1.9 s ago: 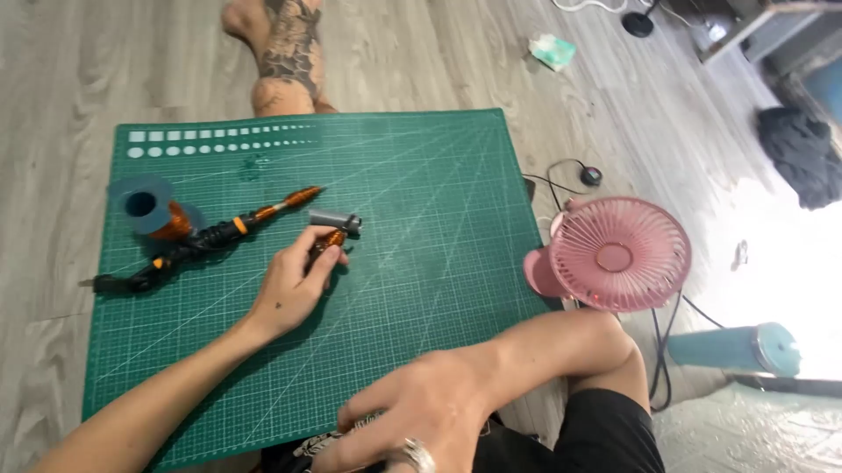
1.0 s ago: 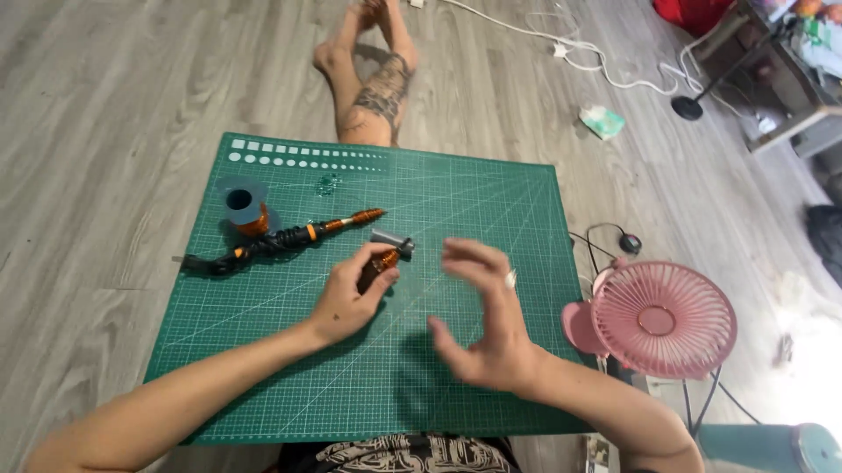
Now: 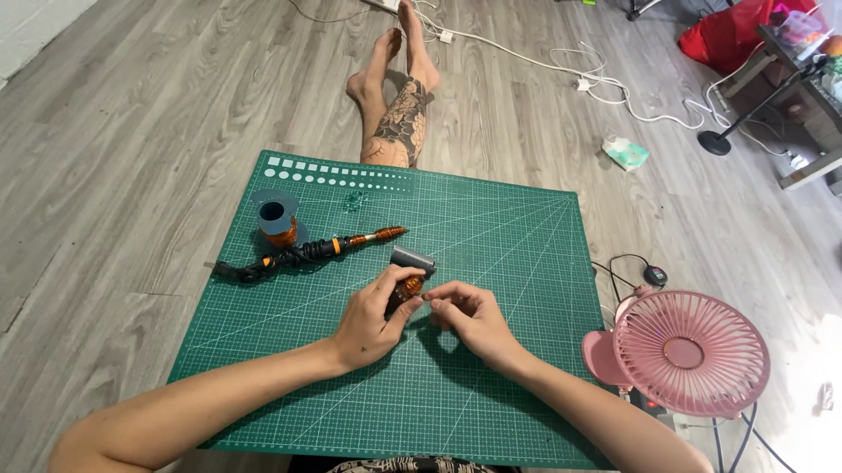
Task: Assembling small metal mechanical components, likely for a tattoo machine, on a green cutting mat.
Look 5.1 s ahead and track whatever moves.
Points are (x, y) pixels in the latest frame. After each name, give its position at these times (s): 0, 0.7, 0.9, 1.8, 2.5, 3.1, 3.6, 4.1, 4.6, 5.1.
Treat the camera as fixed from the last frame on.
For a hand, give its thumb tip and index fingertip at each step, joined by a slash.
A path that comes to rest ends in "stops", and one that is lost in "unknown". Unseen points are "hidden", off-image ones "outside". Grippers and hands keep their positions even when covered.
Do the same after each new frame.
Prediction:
copper-wound motor armature with metal shaft: (405, 290) (400, 354) (406, 375) (399, 363) (397, 359) (403, 365) (400, 356) (400, 345) (382, 277) (374, 253)
left hand: (421, 296)/(423, 275) (419, 366)/(420, 356) (415, 413)/(414, 416) (413, 399)/(407, 403) (414, 388)/(409, 398) (415, 398)/(411, 400) (420, 384)/(415, 386) (422, 357)/(421, 350) (402, 277)/(399, 265) (390, 247)/(389, 241)
right hand: (433, 306)/(425, 300) (406, 349)/(413, 347) (412, 341)/(399, 330) (420, 347)/(431, 349) (432, 336)/(432, 332) (444, 305)/(437, 295) (462, 311)/(447, 305) (485, 295)/(474, 290) (472, 293)/(492, 315) (460, 306)/(461, 304)

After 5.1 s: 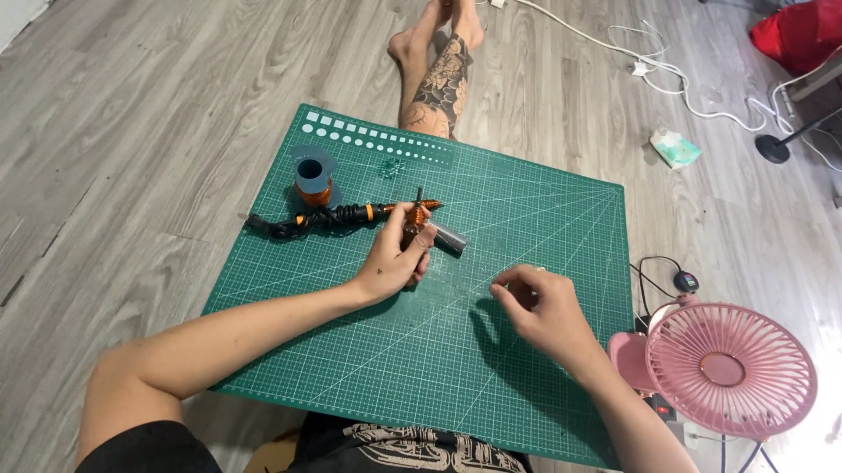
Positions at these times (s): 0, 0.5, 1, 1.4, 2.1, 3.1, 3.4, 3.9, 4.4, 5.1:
copper-wound motor armature with metal shaft: (413, 229) (427, 251) (443, 282) (444, 277) (452, 312) (449, 313) (449, 317) (445, 291) (444, 287) (438, 321)
left hand: (431, 224)/(428, 218) (444, 254)/(446, 233) (459, 296)/(468, 270) (459, 290)/(467, 262) (459, 318)/(466, 301) (461, 320)/(468, 302) (454, 324)/(467, 303) (455, 295)/(463, 276) (462, 293)/(457, 271) (464, 330)/(456, 316)
right hand: (496, 292)/(497, 290) (486, 297)/(488, 270) (477, 297)/(472, 284) (488, 287)/(474, 281) (482, 294)/(478, 300) (479, 302)/(472, 306) (478, 300)/(479, 299) (471, 304)/(470, 301) (468, 313)/(464, 313) (470, 305)/(469, 308)

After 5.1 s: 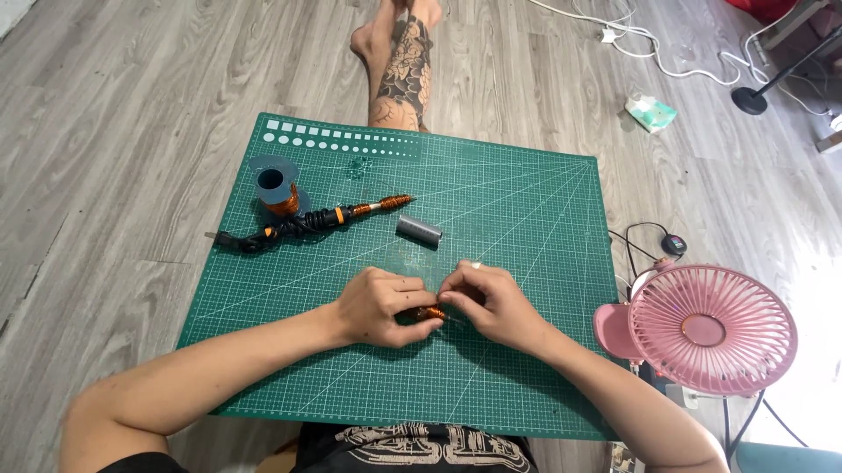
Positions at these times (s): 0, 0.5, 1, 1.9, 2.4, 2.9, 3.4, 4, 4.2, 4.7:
copper-wound motor armature with metal shaft: (414, 314) (417, 314) (418, 319) (410, 272) (395, 273) (384, 264) (385, 269) (369, 247) (367, 245) (362, 237)
left hand: (440, 320)/(433, 307) (433, 328)/(434, 308) (433, 330)/(451, 314) (427, 274)/(439, 251) (405, 279)/(415, 267) (380, 265)/(396, 256) (371, 259)/(393, 257) (368, 239)/(377, 232) (356, 225)/(371, 219) (347, 205)/(364, 210)
right hand: (443, 295)/(442, 297) (443, 295)/(439, 296) (444, 293)/(436, 294) (440, 297)/(439, 296) (424, 379)/(390, 332) (432, 313)/(441, 311) (425, 355)/(399, 327) (433, 372)/(421, 370) (424, 380)/(412, 370) (465, 314)/(464, 315)

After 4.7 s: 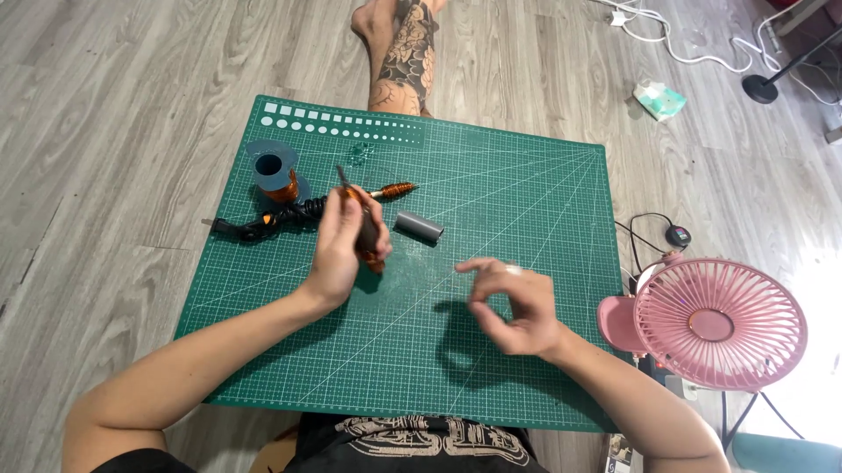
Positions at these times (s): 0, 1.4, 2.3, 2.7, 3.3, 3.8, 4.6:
copper-wound motor armature with metal shaft: (364, 227) (404, 241) (417, 274) (416, 263) (419, 281) (423, 306) (405, 259)
left hand: (349, 194)/(366, 199) (425, 241)/(428, 235) (437, 280)/(438, 265) (434, 267)/(434, 247) (438, 286)/(437, 269) (437, 312)/(449, 287) (430, 260)/(426, 245)
right hand: (469, 308)/(468, 308) (480, 259)/(484, 245) (460, 271)/(444, 276) (450, 287)/(435, 286) (483, 287)/(447, 300) (495, 262)/(466, 275) (463, 275)/(449, 288)

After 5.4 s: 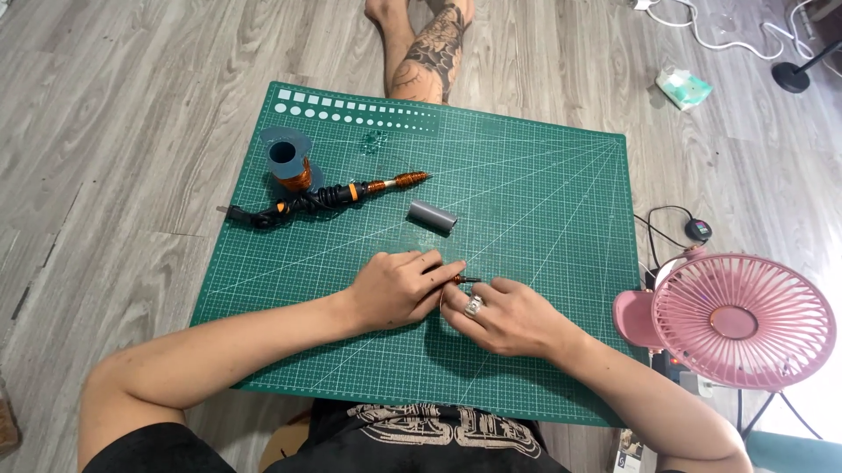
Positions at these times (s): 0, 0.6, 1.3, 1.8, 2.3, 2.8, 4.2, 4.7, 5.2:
copper-wound motor armature with metal shaft: (437, 281) (435, 298) (411, 243) (431, 270) (429, 279) (424, 254) (432, 286) (428, 252) (421, 255)
left hand: (447, 284)/(459, 267) (450, 304)/(465, 280) (436, 239)/(432, 233) (449, 269)/(450, 261) (441, 292)/(451, 269) (443, 259)/(447, 236) (442, 292)/(454, 274) (442, 258)/(449, 233) (439, 256)/(443, 240)
right hand: (468, 310)/(447, 308) (474, 259)/(453, 260) (468, 262)/(445, 250) (461, 274)/(450, 280) (461, 265)/(460, 261) (456, 271)/(451, 268) (454, 277)/(460, 265) (447, 288)/(466, 288) (450, 304)/(487, 306)

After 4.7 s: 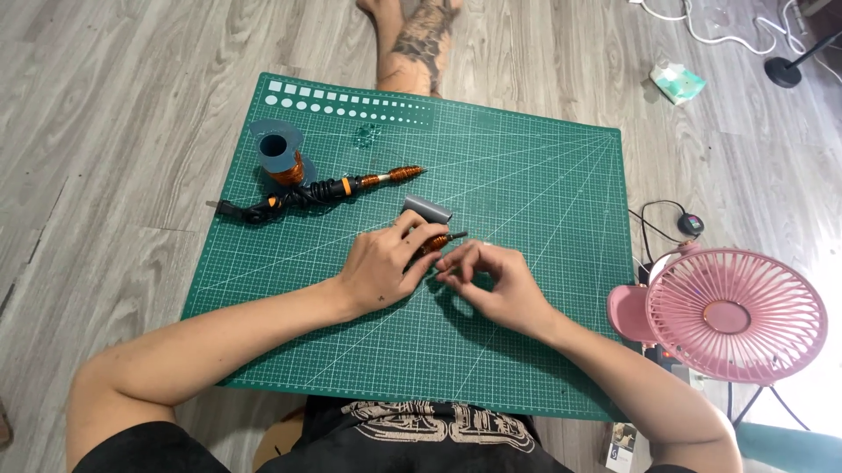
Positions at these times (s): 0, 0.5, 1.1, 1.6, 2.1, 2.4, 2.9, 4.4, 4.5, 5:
left hand: (439, 252)/(446, 227) (436, 250)/(440, 234) (440, 258)/(442, 242) (436, 254)/(446, 247) (434, 249)/(442, 241) (437, 251)/(444, 245) (438, 255)/(445, 248) (427, 239)/(442, 213) (421, 247)/(441, 213) (448, 265)/(448, 226)
right hand: (444, 283)/(463, 283) (448, 299)/(484, 301) (450, 282)/(493, 293) (453, 280)/(484, 294) (459, 291)/(484, 304) (463, 283)/(489, 297) (461, 270)/(484, 282) (436, 326)/(418, 292) (440, 304)/(433, 287) (473, 277)/(465, 258)

